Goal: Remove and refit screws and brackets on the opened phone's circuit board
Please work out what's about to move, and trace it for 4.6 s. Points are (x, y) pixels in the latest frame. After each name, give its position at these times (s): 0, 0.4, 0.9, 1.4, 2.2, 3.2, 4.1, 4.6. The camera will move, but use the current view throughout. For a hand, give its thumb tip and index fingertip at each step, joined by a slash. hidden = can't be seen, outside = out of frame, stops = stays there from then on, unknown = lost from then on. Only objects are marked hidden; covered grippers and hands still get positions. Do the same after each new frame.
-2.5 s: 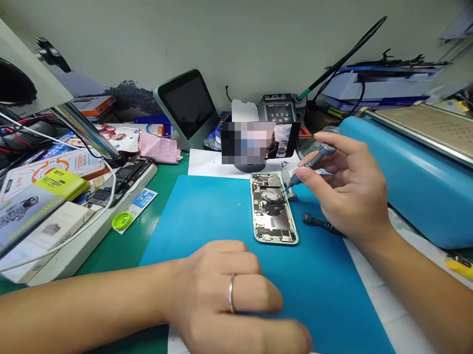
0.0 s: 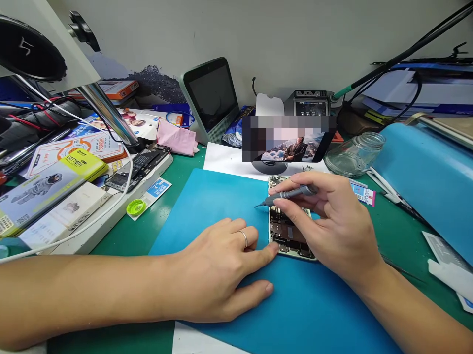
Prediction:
gray precision screwdriver: (288, 195) (321, 184) (320, 197) (316, 199) (319, 200) stops
left hand: (272, 287)/(277, 254) (261, 231)/(260, 232) (261, 226)/(271, 227) (260, 229)/(268, 237) (260, 227)/(266, 237) (261, 227)/(262, 239) stops
right hand: (276, 199)/(282, 185) (308, 185)/(333, 162) (308, 194)/(336, 170) (303, 200)/(332, 174) (303, 202)/(336, 174) (304, 204)/(339, 173) stops

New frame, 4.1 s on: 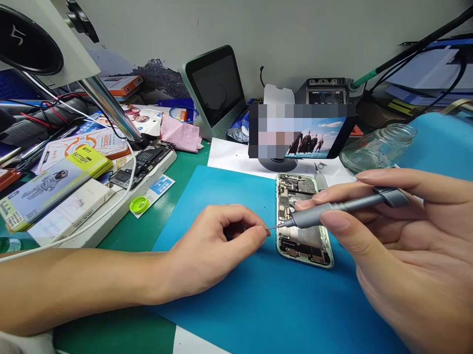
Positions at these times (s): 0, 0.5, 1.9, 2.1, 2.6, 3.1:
left hand: (267, 228)/(265, 241) (267, 229)/(265, 243) (268, 230)/(268, 240) (268, 230)/(275, 232) (269, 230)/(270, 240) (270, 228)/(272, 239)

